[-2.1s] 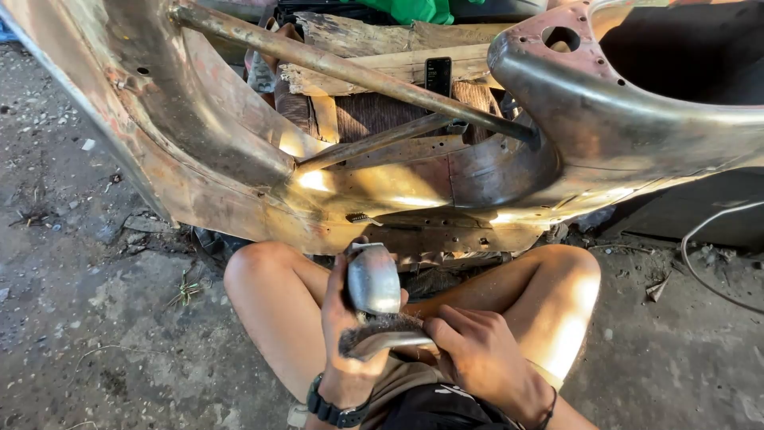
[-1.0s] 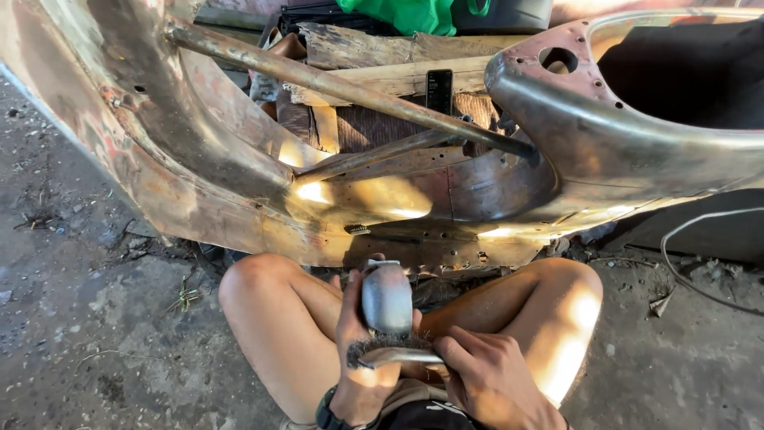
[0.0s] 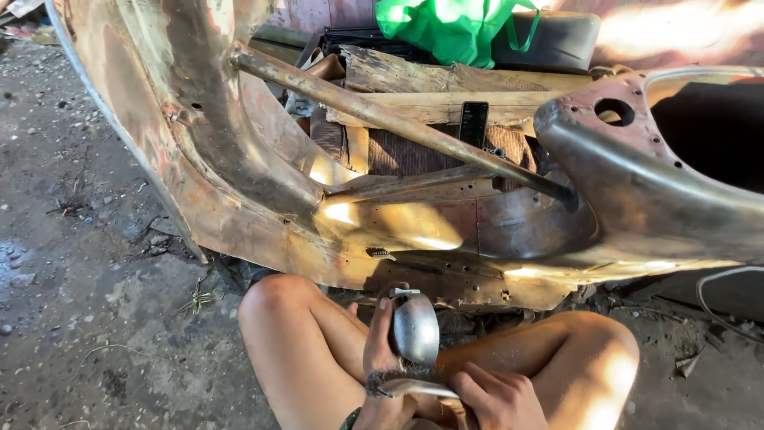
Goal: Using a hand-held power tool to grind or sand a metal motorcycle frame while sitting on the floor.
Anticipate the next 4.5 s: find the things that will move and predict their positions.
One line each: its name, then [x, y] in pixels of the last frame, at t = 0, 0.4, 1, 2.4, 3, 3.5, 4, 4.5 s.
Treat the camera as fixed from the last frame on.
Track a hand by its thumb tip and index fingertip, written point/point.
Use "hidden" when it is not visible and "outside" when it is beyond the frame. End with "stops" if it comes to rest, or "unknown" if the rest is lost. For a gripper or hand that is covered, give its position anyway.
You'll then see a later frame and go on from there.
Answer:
rounded silver metal housing: [414, 328] [406, 316] [439, 318] [430, 330] [420, 326] [404, 326] [398, 339] [396, 350]
red-handled wire brush: [436, 389] [450, 372] [481, 366] [431, 383] [439, 368] [399, 388] [409, 389] [400, 411]
left hand: [380, 304]/[394, 288] [373, 296]/[388, 298] [408, 297]/[429, 282] [406, 298]/[429, 290] [400, 292]/[426, 282] [378, 290]/[405, 281] [374, 304]/[399, 297] [402, 361]/[390, 310]
right hand: [444, 395]/[457, 387] [459, 377]/[455, 369] [479, 371]/[483, 378] [508, 384]/[488, 377] [467, 365]/[480, 366] [453, 392]/[449, 376] [442, 379]/[436, 370] [454, 394]/[442, 389]

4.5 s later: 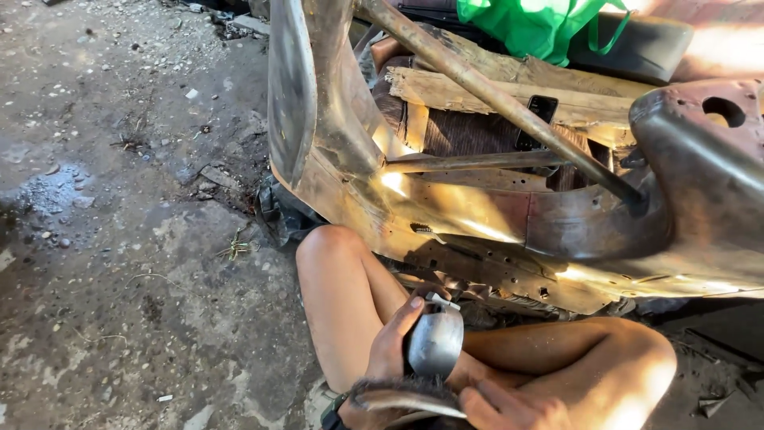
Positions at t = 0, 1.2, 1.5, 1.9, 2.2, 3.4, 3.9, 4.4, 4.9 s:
rounded silver metal housing: [434, 340] [443, 350] [435, 361] [444, 353] [440, 358] [427, 367] [450, 375] [456, 374] [458, 378]
red-handled wire brush: [432, 405] [473, 385] [440, 426] [462, 395] [460, 403] outside [481, 419] [482, 423] [489, 416]
left hand: [440, 353]/[432, 298] [421, 314]/[452, 309] [418, 317]/[446, 312] [426, 315]/[448, 302] [420, 319]/[446, 313] [412, 326]/[440, 317] [433, 335]/[460, 328] [439, 331]/[469, 328] [442, 339]/[470, 336]
right hand: [491, 397]/[480, 390] [491, 394]/[503, 394] [496, 414]/[488, 407] [497, 411]/[482, 373] [500, 410]/[487, 392] outside [511, 427]/[501, 406] outside/[507, 412] outside/[504, 397]

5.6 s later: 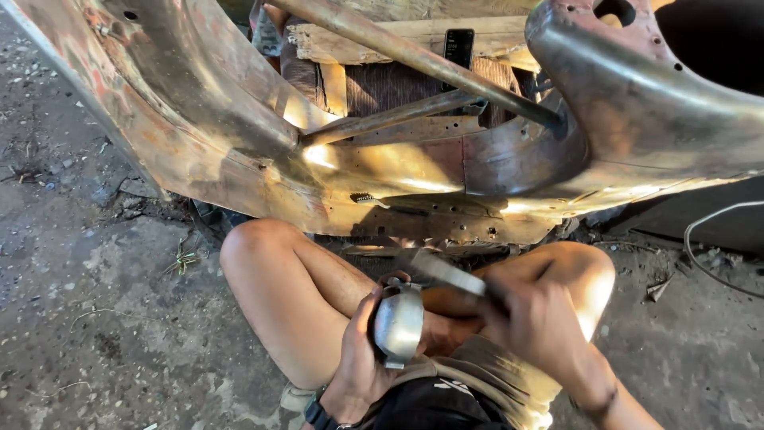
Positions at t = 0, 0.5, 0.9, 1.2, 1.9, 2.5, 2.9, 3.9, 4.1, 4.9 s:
rounded silver metal housing: [398, 325] [403, 317] [406, 317] [420, 323] [420, 333] [437, 355] [460, 368] [444, 294] [438, 273] [424, 237]
red-handled wire brush: [460, 278] [472, 173] [467, 176] [469, 184] stops
dark gray hand brush: [393, 207] [393, 207] [393, 207] [393, 207] [398, 215] [529, 266] [669, 344] [527, 216] [501, 185] [475, 104]
left hand: [377, 291]/[406, 274] [378, 285]/[406, 277] [384, 283]/[413, 275] [396, 287]/[432, 286] [398, 294]/[431, 283] [413, 310]/[449, 298] [436, 322]/[483, 324] [421, 255]/[458, 243] [412, 233]/[455, 240] [400, 209]/[433, 198]
right hand: [481, 305]/[488, 298] [477, 186]/[478, 195] [457, 199]/[482, 184] [415, 213]/[423, 198] [402, 223]/[407, 219] [545, 296]/[535, 266] [701, 376]/[688, 345] [508, 253]/[527, 225] [485, 246]/[508, 211] [461, 203]/[486, 178]

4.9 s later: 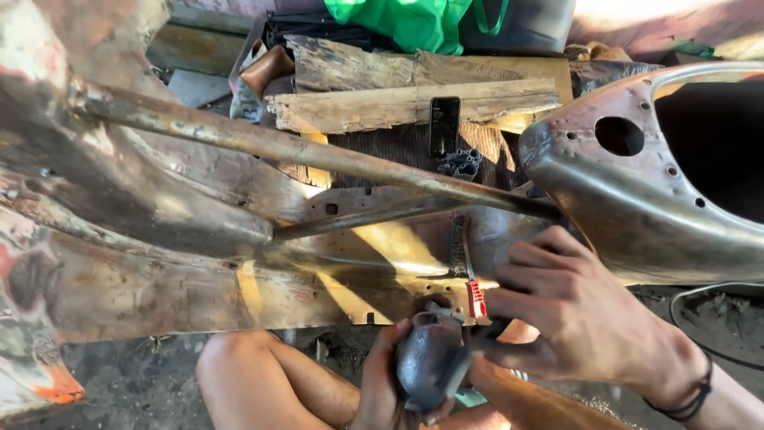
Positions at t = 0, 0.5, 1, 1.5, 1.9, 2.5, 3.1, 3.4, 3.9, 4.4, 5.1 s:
rounded silver metal housing: [430, 360] [425, 371] [412, 381] [410, 390] [411, 394] [419, 388] [409, 383] [410, 391] [411, 392] [416, 390] [412, 384]
dark gray hand brush: [492, 330] [468, 366] [442, 406] outside [452, 385] [441, 390] outside outside [424, 394] [414, 412] [419, 412]
left hand: [403, 327]/[436, 308] [399, 337]/[431, 325] [388, 345]/[432, 324] [382, 351]/[415, 321] [387, 355]/[419, 328] [394, 351]/[424, 330] [383, 352]/[409, 322] [384, 358]/[414, 329] [386, 362]/[413, 332] [393, 360]/[419, 331] [385, 352]/[407, 321]
right hand: [473, 364]/[499, 336] [454, 386]/[477, 348] [443, 413]/[463, 379] [441, 407]/[462, 377] [437, 399]/[473, 367] [451, 392]/[464, 349] [433, 398]/[453, 375] [421, 405]/[439, 387] [439, 389]/[457, 352] [464, 403]/[447, 366] [471, 406]/[452, 357]

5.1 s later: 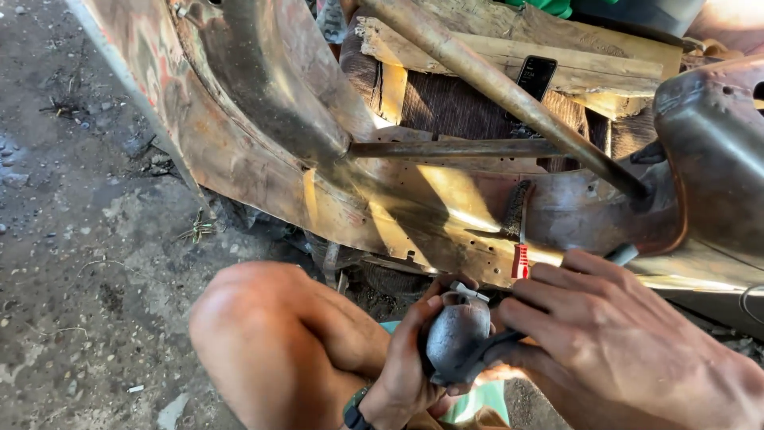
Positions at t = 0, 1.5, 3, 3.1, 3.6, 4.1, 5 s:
rounded silver metal housing: [457, 336] [458, 343] [461, 345] [463, 348] [456, 351] stops
dark gray hand brush: [507, 340] [510, 342] [503, 347] [525, 314] [493, 356] [525, 320] [523, 321]
left hand: [437, 299]/[463, 276] [445, 307]/[478, 288] [449, 311]/[480, 292] [450, 309]/[481, 293] [449, 315]/[480, 293] [441, 312]/[476, 298] [438, 308]/[474, 295]
right hand: [521, 368]/[512, 316] [492, 372]/[512, 339] [493, 366]/[506, 333] [501, 348]/[508, 315] [496, 369]/[498, 340] [509, 348]/[531, 315] [524, 340]/[520, 316]

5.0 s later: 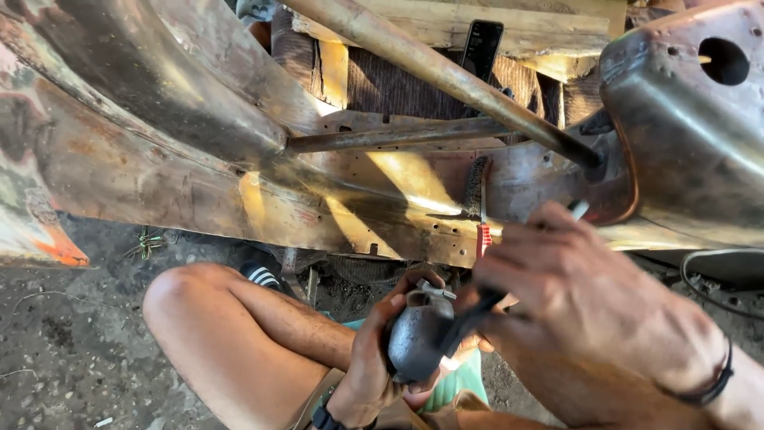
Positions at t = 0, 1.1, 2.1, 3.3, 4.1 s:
rounded silver metal housing: [420, 337] [418, 338] [415, 344] [395, 344] [376, 341]
dark gray hand brush: [486, 302] [470, 325] [476, 318] [425, 375] [428, 307]
left hand: [400, 297]/[437, 276] [400, 300]/[434, 279] [392, 300]/[429, 284] [372, 309]/[407, 277] [342, 299]/[378, 269]
right hand: [488, 322]/[482, 298] [462, 351]/[472, 309] [474, 336]/[480, 314] [432, 394]/[428, 362] [424, 335]/[423, 306]

